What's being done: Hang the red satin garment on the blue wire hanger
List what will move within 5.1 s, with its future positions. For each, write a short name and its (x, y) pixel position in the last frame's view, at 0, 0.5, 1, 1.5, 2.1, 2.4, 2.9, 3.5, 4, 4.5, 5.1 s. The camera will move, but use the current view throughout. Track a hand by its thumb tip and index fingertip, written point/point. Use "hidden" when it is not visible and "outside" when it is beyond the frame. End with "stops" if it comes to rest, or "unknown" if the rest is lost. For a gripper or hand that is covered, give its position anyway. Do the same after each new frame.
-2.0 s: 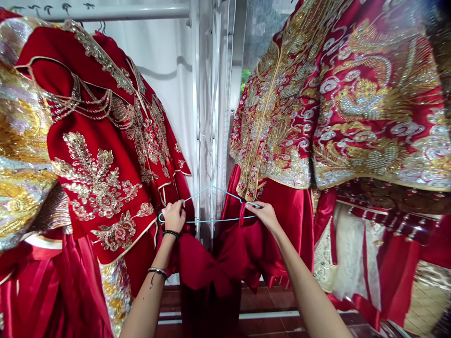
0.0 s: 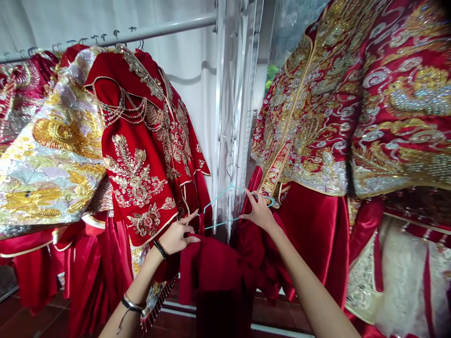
dark red satin garment: (224, 277) (220, 276) (216, 272) (208, 268) (215, 261) (218, 261) (220, 264) (225, 267) (227, 265) (227, 265) (234, 264)
right hand: (240, 214)/(245, 189) (239, 213)/(242, 191) (237, 213)/(239, 193) (239, 190)/(238, 198) (239, 190)/(242, 199) (240, 190)/(243, 199) (239, 189)/(239, 198) (246, 194)/(243, 193) (273, 211)/(276, 216) (275, 218)/(277, 223) (285, 200)/(282, 199)

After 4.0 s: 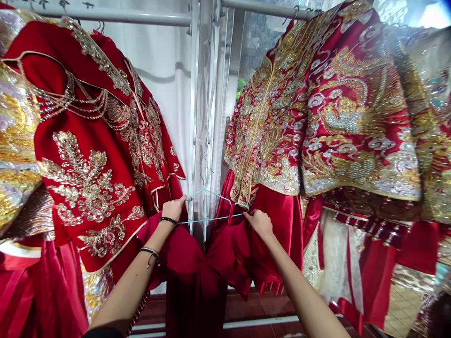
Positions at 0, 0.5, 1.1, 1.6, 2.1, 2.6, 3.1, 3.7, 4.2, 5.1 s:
dark red satin garment: (203, 275) (204, 275) (210, 273) (212, 267) (204, 277) (201, 271) (205, 281) (208, 290) (208, 275) (208, 251)
left hand: (183, 201)/(185, 199) (183, 202)/(185, 199) (188, 201)/(187, 201) (191, 201)/(190, 202) (189, 201)/(187, 201) (184, 209)/(179, 200) (185, 211)/(172, 213) (176, 211)/(171, 216) (175, 209)/(172, 214) (180, 204)/(176, 208)
right hand: (245, 213)/(248, 217) (247, 219)/(249, 224) (255, 202)/(252, 201) (242, 192)/(239, 188) (231, 194)/(230, 193) (223, 203)/(226, 198) (225, 204)/(228, 201) (230, 206)/(233, 205) (229, 205)/(232, 204) (228, 202)/(231, 201)

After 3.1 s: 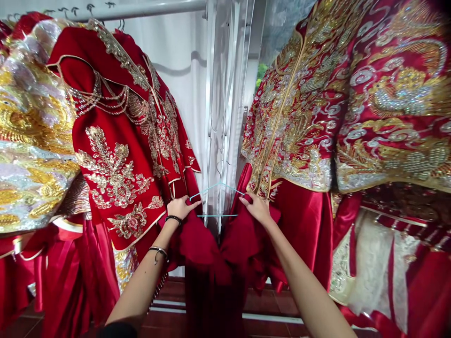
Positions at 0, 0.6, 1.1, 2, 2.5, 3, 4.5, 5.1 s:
dark red satin garment: (218, 270) (222, 279) (221, 265) (222, 242) (222, 246) (224, 256) (225, 257) (224, 252)
left hand: (200, 202)/(188, 204) (191, 202)/(187, 207) (191, 200)/(188, 205) (195, 195)/(192, 200) (194, 198)/(191, 201) (190, 203)/(186, 209) (192, 206)/(187, 213) (191, 201)/(188, 206)
right hand: (241, 198)/(244, 195) (246, 200)/(249, 200) (245, 199)/(248, 198) (244, 196)/(248, 195) (245, 198)/(248, 197) (249, 201)/(253, 204) (250, 199)/(251, 201) (248, 201)/(252, 200)

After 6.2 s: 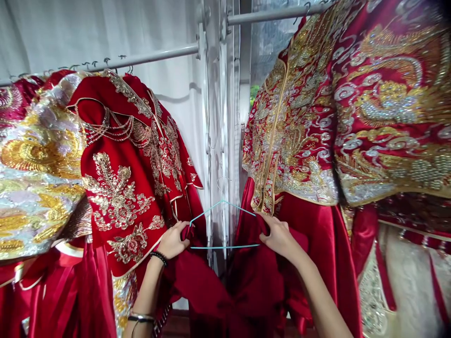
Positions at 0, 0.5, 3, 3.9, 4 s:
dark red satin garment: (229, 296) (231, 308) (224, 301) outside outside
left hand: (185, 241)/(192, 226) (188, 235)/(191, 226) (168, 240)/(176, 230) unknown

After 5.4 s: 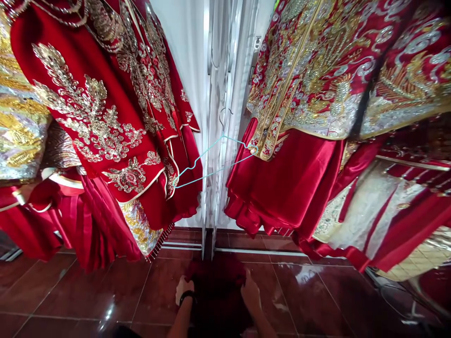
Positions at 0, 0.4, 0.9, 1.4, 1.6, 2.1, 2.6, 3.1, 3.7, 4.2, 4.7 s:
dark red satin garment: (217, 295) (216, 293) (220, 287) (227, 250) (226, 258) (220, 266) (214, 261) (224, 268) (222, 270) (220, 268) (222, 274)
left hand: (196, 278)/(193, 276) (194, 272)/(197, 261) (197, 245)/(200, 241) (193, 205)/(192, 202) (200, 213)/(199, 208) (206, 211)/(202, 203) (199, 210)/(197, 203) (228, 235)/(231, 231) (228, 244)/(236, 257) (211, 225)/(212, 225) (196, 221)/(195, 214)
right hand: (247, 284)/(244, 269) (241, 273)/(237, 270) (251, 258)/(249, 257) (275, 204)/(274, 206) (257, 212)/(254, 214) (217, 227)/(210, 228) (230, 218)/(224, 219) (236, 219)/(232, 218) (236, 218)/(231, 222) (237, 222)/(234, 223) (250, 231)/(257, 241)

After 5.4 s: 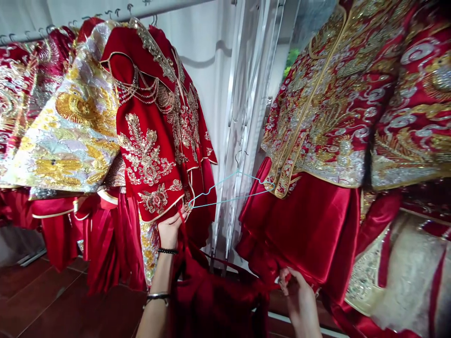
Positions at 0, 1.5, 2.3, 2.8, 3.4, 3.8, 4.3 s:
dark red satin garment: (220, 300) (221, 276) (233, 285) (241, 294) (223, 292) (225, 287) (219, 273)
blue wire hanger: (235, 188) (237, 184) (240, 187) (245, 188) (243, 188) (240, 187) (235, 190)
left hand: (187, 214)/(184, 208) (207, 187)/(205, 184) (216, 200)/(216, 199) (228, 185)/(226, 177) (254, 194)/(268, 182) (255, 190)/(269, 179) (253, 206)/(267, 181)
right hand: (287, 268)/(287, 273) (294, 266)/(294, 273) (299, 278)/(298, 283) (297, 278)/(295, 283) (259, 256)/(255, 267) (255, 256)/(251, 268) (254, 245)/(251, 257)

